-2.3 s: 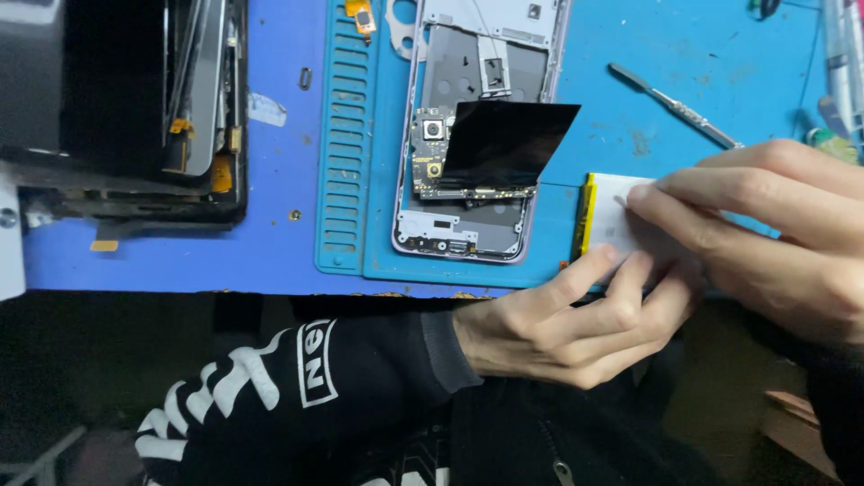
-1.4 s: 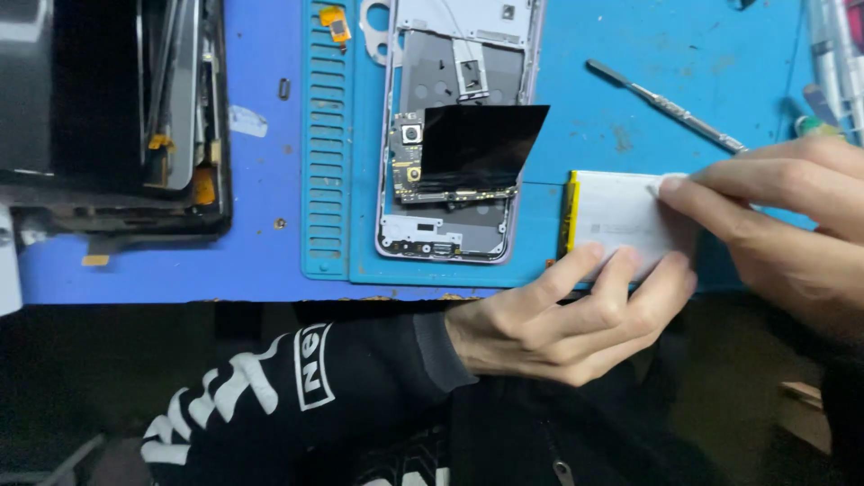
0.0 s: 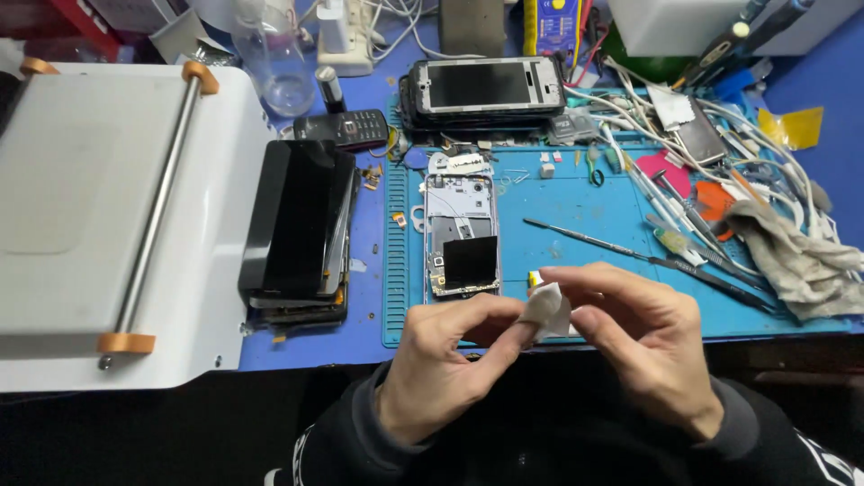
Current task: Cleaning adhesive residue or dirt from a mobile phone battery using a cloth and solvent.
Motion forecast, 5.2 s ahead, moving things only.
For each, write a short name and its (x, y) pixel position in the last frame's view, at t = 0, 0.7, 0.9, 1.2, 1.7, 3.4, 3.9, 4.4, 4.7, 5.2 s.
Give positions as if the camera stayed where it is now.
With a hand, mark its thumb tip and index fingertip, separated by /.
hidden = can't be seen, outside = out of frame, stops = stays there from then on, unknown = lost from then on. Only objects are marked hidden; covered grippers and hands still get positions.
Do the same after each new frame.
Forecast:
small white cleaning cloth: (545, 311) (449, 351) (356, 303) (251, 261) (229, 243) (284, 287) (407, 312) (650, 281) (637, 265) (609, 280)
left hand: (529, 332)/(534, 312) (419, 332)/(459, 314) (330, 310)/(347, 283) (234, 287)/(240, 243) (209, 274)/(222, 260) (276, 320)/(257, 301) (391, 334)/(370, 306) (578, 349)/(573, 324) (586, 336)/(599, 308) (586, 329)/(597, 304)
right hand: (570, 313)/(556, 278) (480, 358)/(434, 317) (397, 280)/(352, 251) (217, 22)/outside outside outside/(295, 3) (389, 353)/(347, 276) (630, 304)/(625, 280) (646, 265)/(637, 242) (634, 277)/(598, 260)

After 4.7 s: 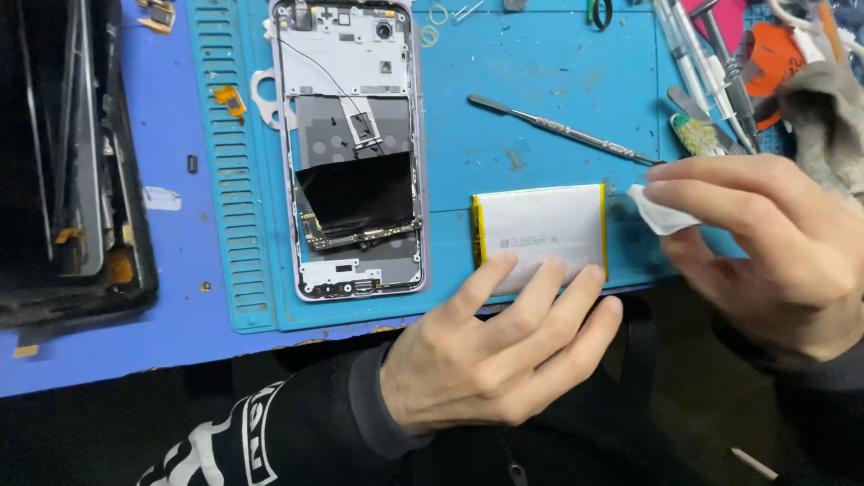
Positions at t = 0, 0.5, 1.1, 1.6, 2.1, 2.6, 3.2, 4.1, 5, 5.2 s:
small white cleaning cloth: (659, 212) (600, 224) (602, 224) (598, 213) (603, 219) (594, 230) (583, 231) (512, 222) (541, 223) (581, 174)
left hand: (575, 344)/(601, 301) (570, 319)/(591, 279) (568, 324)/(588, 283) (567, 322)/(585, 284) (568, 323)/(585, 285) (559, 322)/(586, 283) (556, 323)/(581, 288) (558, 329)/(584, 291) (563, 321)/(588, 288) (570, 321)/(597, 291)
right hand: (668, 208)/(672, 179) (639, 218)/(596, 197) (654, 223)/(589, 205) (630, 212)/(583, 199) (644, 214)/(588, 202) (634, 227)/(579, 209) (627, 229)/(572, 216) (576, 240)/(527, 210) (594, 219)/(551, 186) (683, 169)/(654, 125)

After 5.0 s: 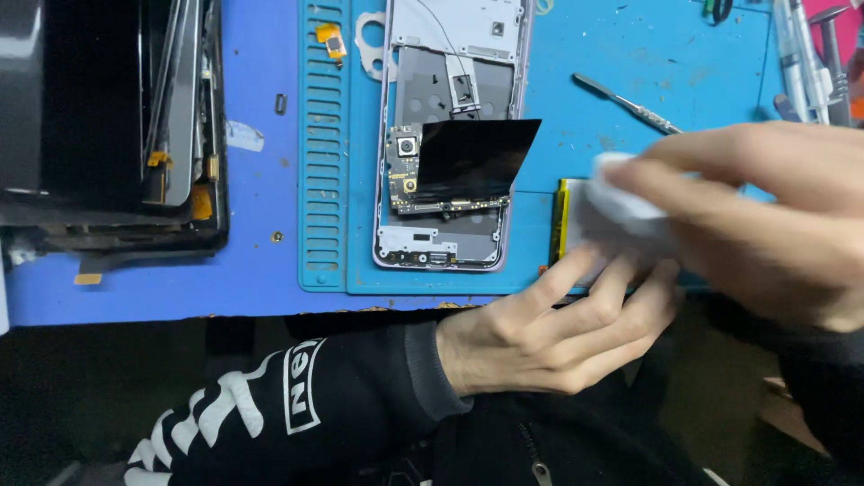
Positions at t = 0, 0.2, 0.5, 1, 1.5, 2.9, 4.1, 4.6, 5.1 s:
small white cleaning cloth: (621, 203) (677, 154) (769, 73) stops
flat-tipped metal spatula tool: (656, 121) (656, 121) (656, 121) (679, 120) (816, 181) (798, 181) (787, 190) (790, 192) (789, 197)
left hand: (632, 310)/(667, 279) (640, 311)/(678, 283) (643, 321)/(685, 280) (649, 317)/(677, 275) (635, 307)/(686, 268) (632, 305)/(668, 268) (638, 301)/(666, 267) stops
right hand: (671, 205)/(640, 164) (770, 163)/(758, 110) (804, 111)/(776, 56) (727, 164)/(731, 136) (793, 185)/(785, 194) (764, 179)/(746, 191) (747, 198)/(777, 199) (745, 201)/(776, 206) (740, 201)/(768, 203)

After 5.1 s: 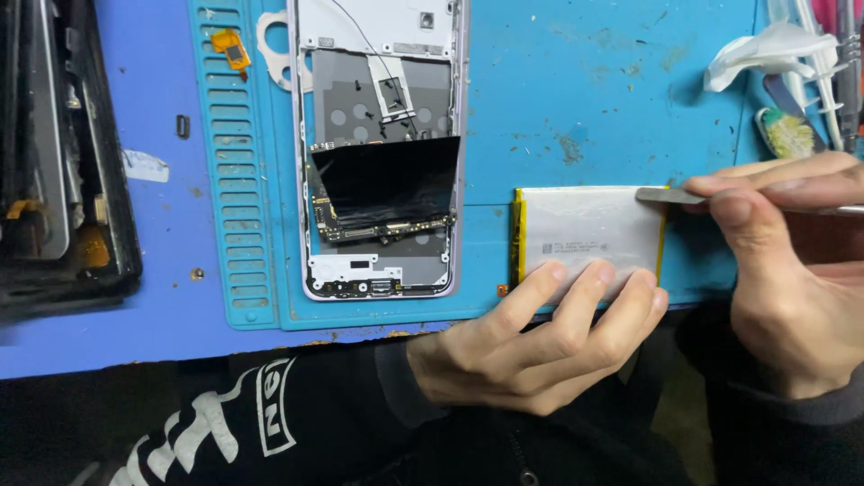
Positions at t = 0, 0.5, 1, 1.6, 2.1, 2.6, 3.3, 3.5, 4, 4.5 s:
flat-tipped metal spatula tool: (780, 207) (782, 210) (770, 218) (763, 220) (763, 223) (764, 229) (751, 229) (756, 229) (749, 233) (743, 246)
left hand: (612, 317)/(641, 282) (613, 317)/(643, 281) (611, 322)/(646, 285) (610, 325)/(638, 283) (607, 328)/(638, 286) stops
right hand: (727, 197)/(758, 199) (730, 207)/(764, 213) (721, 211)/(760, 212) (714, 214)/(758, 214) (708, 214)/(740, 215) (703, 211)/(739, 219) (697, 219)/(739, 220) (698, 219)/(738, 228) (695, 225)/(736, 220) (701, 233)/(737, 242)

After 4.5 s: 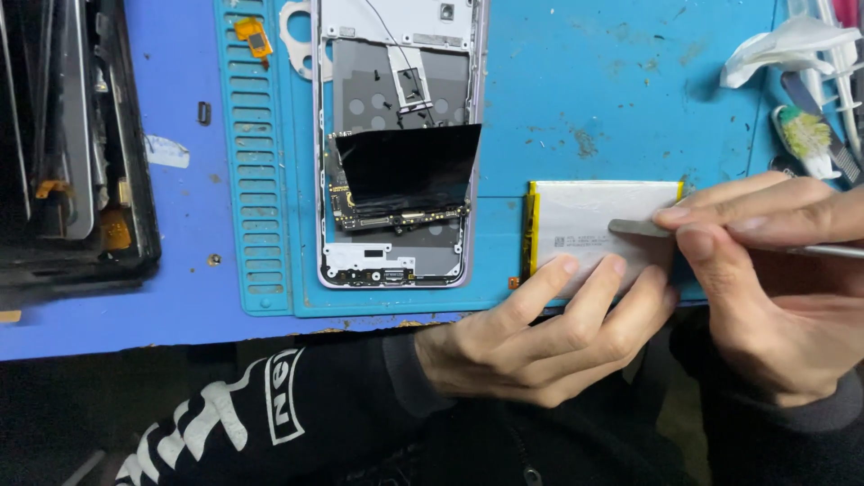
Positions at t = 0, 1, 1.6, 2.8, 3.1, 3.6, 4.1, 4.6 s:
flat-tipped metal spatula tool: (753, 243) (750, 232) (761, 228) (777, 218) (778, 216) (780, 215) (773, 215) (764, 217)
right hand: (711, 229)/(748, 239) (696, 221)/(728, 224) (703, 210)/(711, 219) (713, 207)/(749, 220) (716, 203)/(752, 211) (718, 201)/(755, 203) (705, 202)/(742, 212) (698, 202)/(723, 209)

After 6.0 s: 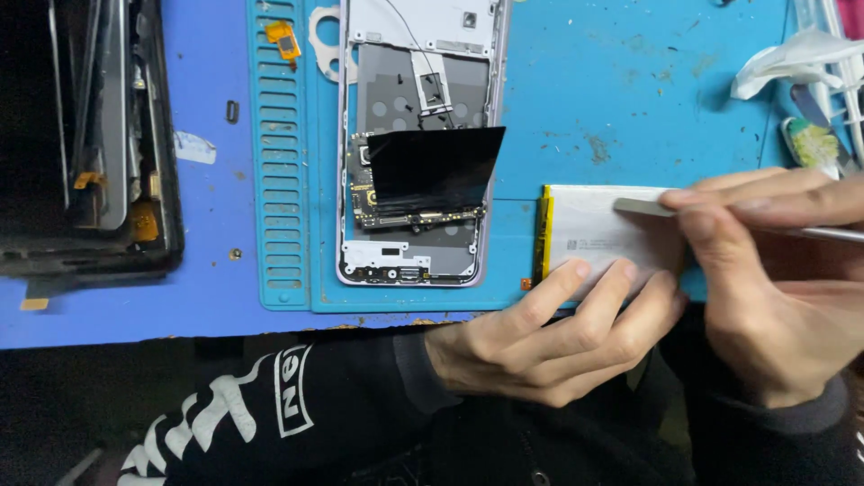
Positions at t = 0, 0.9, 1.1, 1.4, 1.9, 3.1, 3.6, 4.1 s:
flat-tipped metal spatula tool: (759, 224) (722, 231) (746, 237) (727, 248) (725, 239) (737, 234) (715, 232) (703, 232)
left hand: (610, 331)/(646, 285) (611, 333)/(649, 287) (605, 333)/(643, 286) (609, 336)/(629, 290) (605, 335)/(634, 289) (606, 335)/(626, 291) stops
right hand: (702, 207)/(722, 216) (680, 199)/(712, 210) (685, 211)/(691, 227) (672, 213)/(677, 226) (673, 213)/(685, 225) (674, 198)/(687, 224) (669, 213)/(711, 224) (661, 203)/(691, 219)

